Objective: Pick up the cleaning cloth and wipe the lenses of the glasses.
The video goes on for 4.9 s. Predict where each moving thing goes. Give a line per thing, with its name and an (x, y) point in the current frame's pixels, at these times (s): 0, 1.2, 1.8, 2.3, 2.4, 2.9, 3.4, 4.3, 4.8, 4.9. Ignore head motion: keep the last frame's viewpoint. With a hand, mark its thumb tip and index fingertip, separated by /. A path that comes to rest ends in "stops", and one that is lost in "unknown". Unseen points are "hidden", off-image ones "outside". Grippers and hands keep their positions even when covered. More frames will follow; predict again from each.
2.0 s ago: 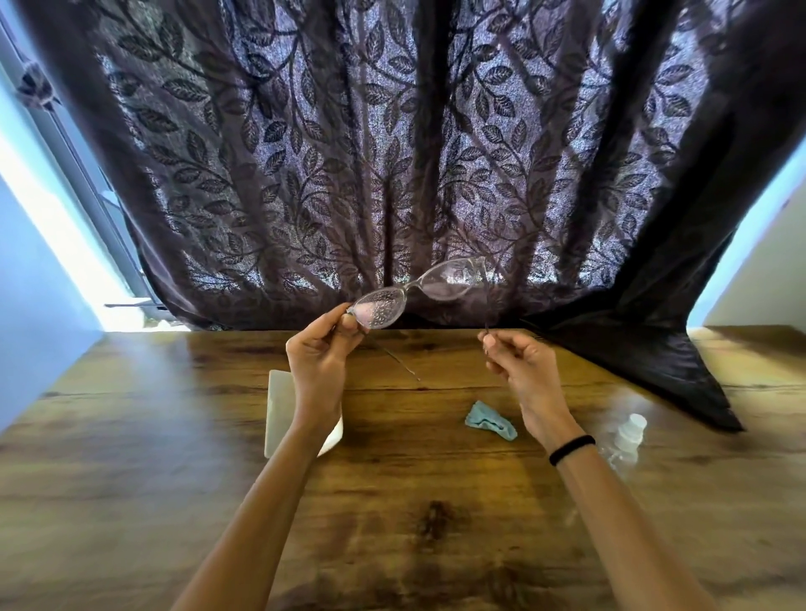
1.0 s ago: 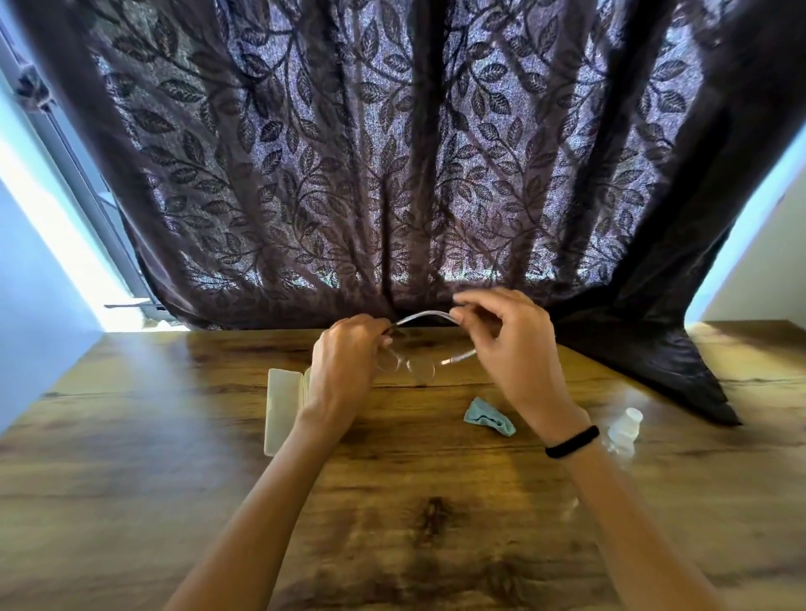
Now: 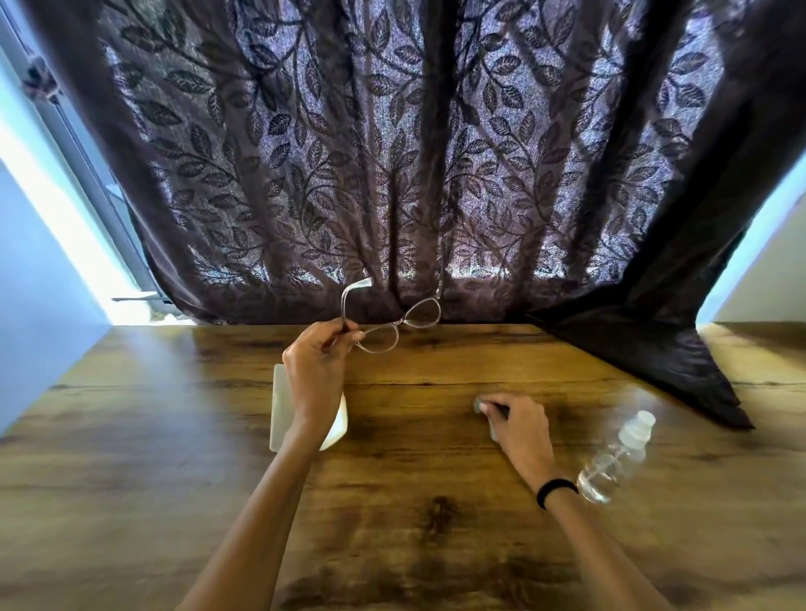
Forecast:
clear-framed glasses: (401, 321) (437, 314) (431, 303) stops
teal cleaning cloth: (486, 411) (397, 343) (403, 319) (407, 316) (406, 317) (406, 318) (415, 328) (401, 330) (472, 284) (464, 289)
left hand: (358, 334)/(358, 326) (380, 325)/(391, 310) (378, 328)/(383, 309) (380, 327)/(385, 307) (379, 325)/(381, 307) (382, 327)/(383, 307) (383, 320)/(385, 302) stops
right hand: (484, 399)/(478, 393) (415, 354)/(393, 334) (415, 341)/(399, 318) (411, 344)/(420, 305) (412, 342)/(415, 306) (416, 339)/(419, 301) (411, 344)/(410, 316) (406, 346)/(395, 316) (477, 294)/(480, 268) (465, 304)/(475, 274)

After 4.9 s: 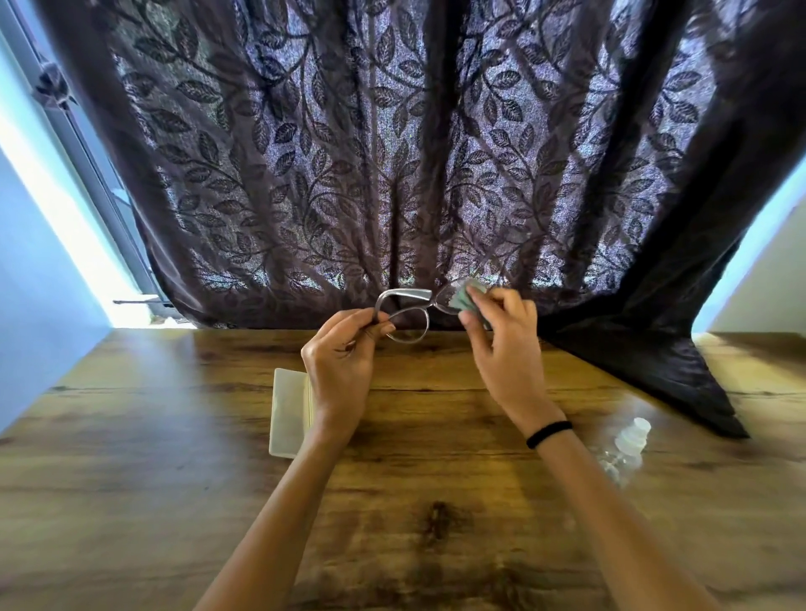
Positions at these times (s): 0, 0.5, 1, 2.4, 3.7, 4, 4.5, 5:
teal cleaning cloth: (465, 296) (455, 301) (469, 302) (458, 310) (448, 303) (461, 300) (463, 296) (470, 325)
right hand: (464, 311)/(475, 282) (456, 329)/(448, 295) (455, 323)/(472, 288) (450, 322)/(449, 302) (444, 331)/(454, 274) (462, 322)/(480, 267) (456, 317)/(470, 282) (454, 325)/(465, 301)

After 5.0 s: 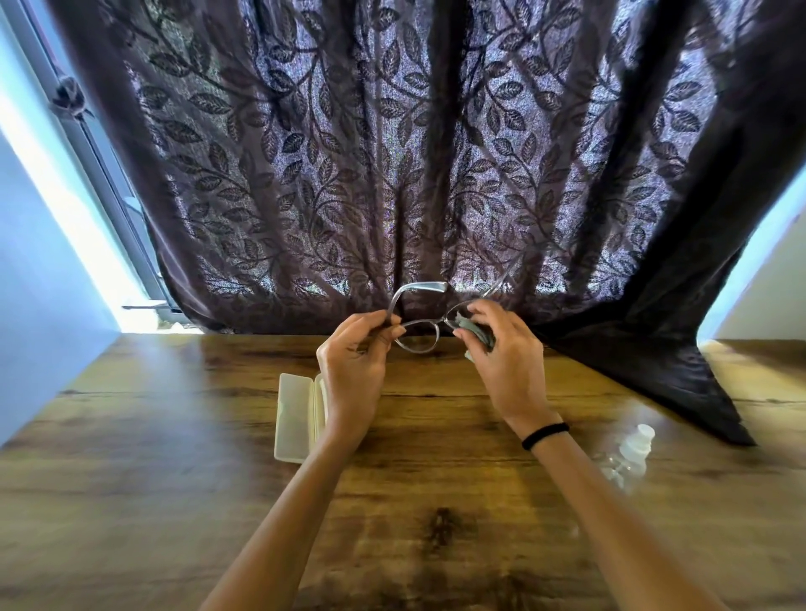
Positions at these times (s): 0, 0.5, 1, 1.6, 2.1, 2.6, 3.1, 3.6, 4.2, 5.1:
clear-framed glasses: (441, 320) (427, 317) (434, 329) (440, 347) (443, 371) (446, 384) (442, 365) (441, 359) (449, 358) (413, 360)
teal cleaning cloth: (474, 331) (505, 296) (483, 299) (485, 313) (510, 292) (523, 283) (512, 308) (483, 348) (485, 360) (424, 340)
left hand: (399, 324)/(394, 309) (382, 321)/(381, 307) (387, 325)/(384, 308) (393, 324)/(398, 307) (405, 335)/(413, 323) (408, 342)/(419, 340) (392, 326)/(405, 319) (393, 319)/(396, 303) (418, 328)/(418, 317) (409, 336)/(414, 332)
right hand: (458, 330)/(468, 308) (528, 295)/(517, 279) (480, 315)/(490, 282) (476, 316)/(485, 299) (501, 295)/(513, 281) (515, 286)/(533, 265) (506, 304)/(517, 291) (482, 343)/(488, 337) (482, 357)/(487, 352) (440, 349)/(423, 315)

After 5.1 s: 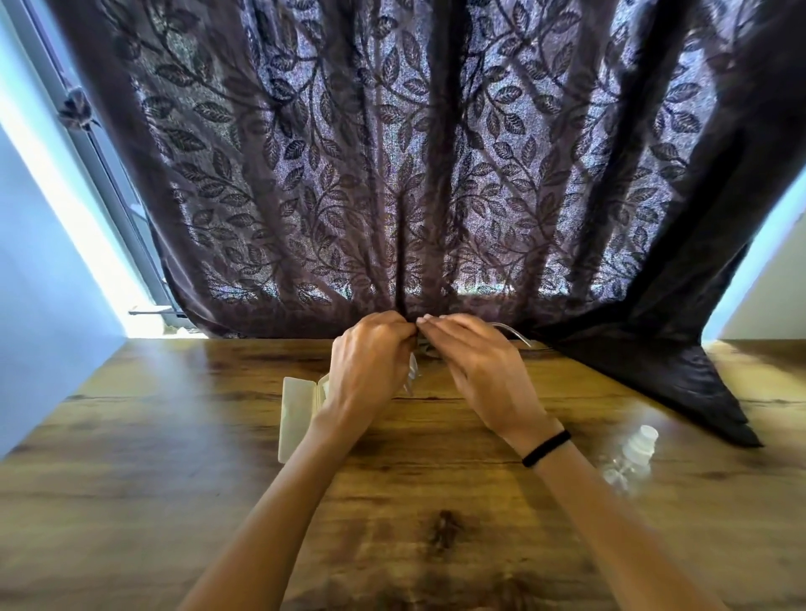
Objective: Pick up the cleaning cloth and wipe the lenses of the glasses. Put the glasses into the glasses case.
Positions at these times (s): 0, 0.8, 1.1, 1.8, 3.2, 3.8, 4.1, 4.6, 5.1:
clear-framed glasses: (414, 363) (414, 364) (407, 364) (388, 356) (392, 375) (418, 375) (423, 373) (422, 368) (436, 379)
teal cleaning cloth: (424, 343) (443, 338) (450, 336) (530, 354) (482, 420) stops
left hand: (410, 338)/(416, 335) (418, 339)/(420, 337) (409, 335)/(411, 332) (365, 321)/(366, 318) (348, 345)/(351, 338) (361, 353)/(366, 345) (369, 353)/(371, 341) (365, 347)/(362, 325) (377, 363)/(383, 354)
right hand: (441, 351)/(424, 318) (437, 349)/(427, 323) (457, 337)/(450, 318) (518, 348)/(523, 331) (492, 394)/(505, 369) (472, 362)/(473, 347) (472, 362)/(466, 349) (468, 367)/(463, 353) (490, 376)/(485, 366)

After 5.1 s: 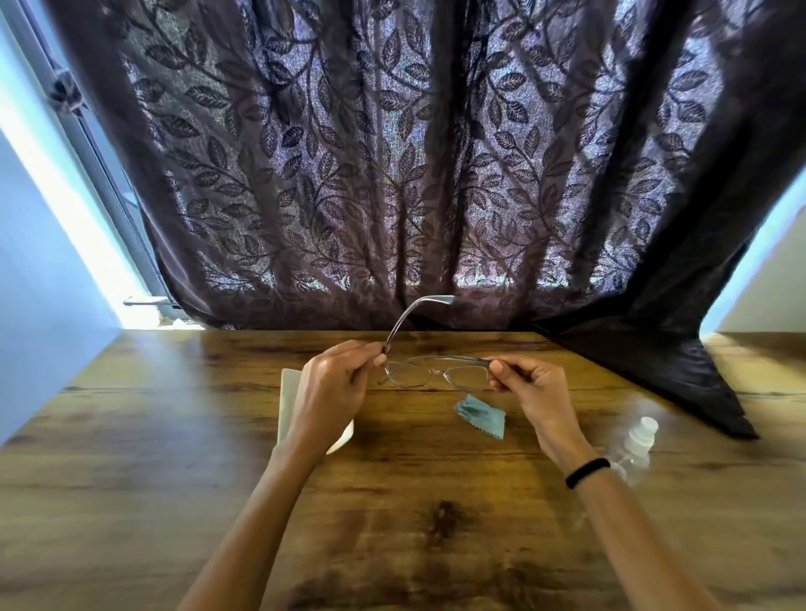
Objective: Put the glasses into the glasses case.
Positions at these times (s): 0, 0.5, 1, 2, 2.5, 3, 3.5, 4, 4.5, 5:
clear-framed glasses: (437, 370) (439, 377) (416, 386) (326, 379) (336, 389) (335, 393) (336, 393) (349, 402) stops
translucent cream glasses case: (296, 407) (296, 407) (296, 407) (296, 407) (273, 378) (271, 376) (274, 374) (294, 376) stops
left hand: (378, 355)/(383, 345) (379, 381)/(397, 372) (368, 384)/(371, 382) (332, 424)/(332, 406) (349, 443)/(351, 416) (348, 436)/(355, 422) (350, 444)/(360, 430) (323, 460)/(335, 437) (321, 444)/(326, 421) (320, 442)/(328, 422)
right hand: (491, 368)/(485, 358) (490, 366)/(484, 356) (467, 377)/(464, 361) (337, 343)/(331, 336) (345, 357)/(337, 352) (339, 359)/(331, 355) (341, 358)/(332, 357) (386, 379)/(376, 373) (382, 378)/(373, 372) (386, 373)/(374, 375)

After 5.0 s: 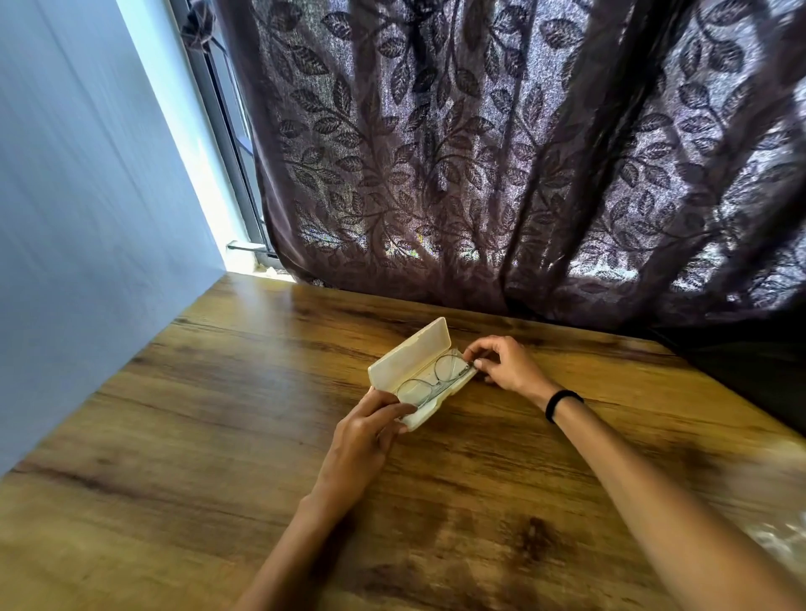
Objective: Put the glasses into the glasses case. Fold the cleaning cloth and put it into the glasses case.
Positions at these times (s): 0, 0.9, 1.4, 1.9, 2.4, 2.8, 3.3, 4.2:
left hand: (405, 423)/(416, 404) (407, 416)/(398, 399) (409, 414)/(394, 390) (408, 415)/(396, 392) (407, 415)/(399, 396) (408, 417)/(399, 397) (414, 419)/(401, 397) (575, 414)/(591, 403)
right hand: (477, 360)/(464, 360) (475, 366)/(467, 362) (476, 368)/(470, 364) (473, 368)/(465, 360) (475, 366)/(467, 360) (475, 362)/(466, 356) (496, 357)/(484, 346) (607, 432)/(606, 430)

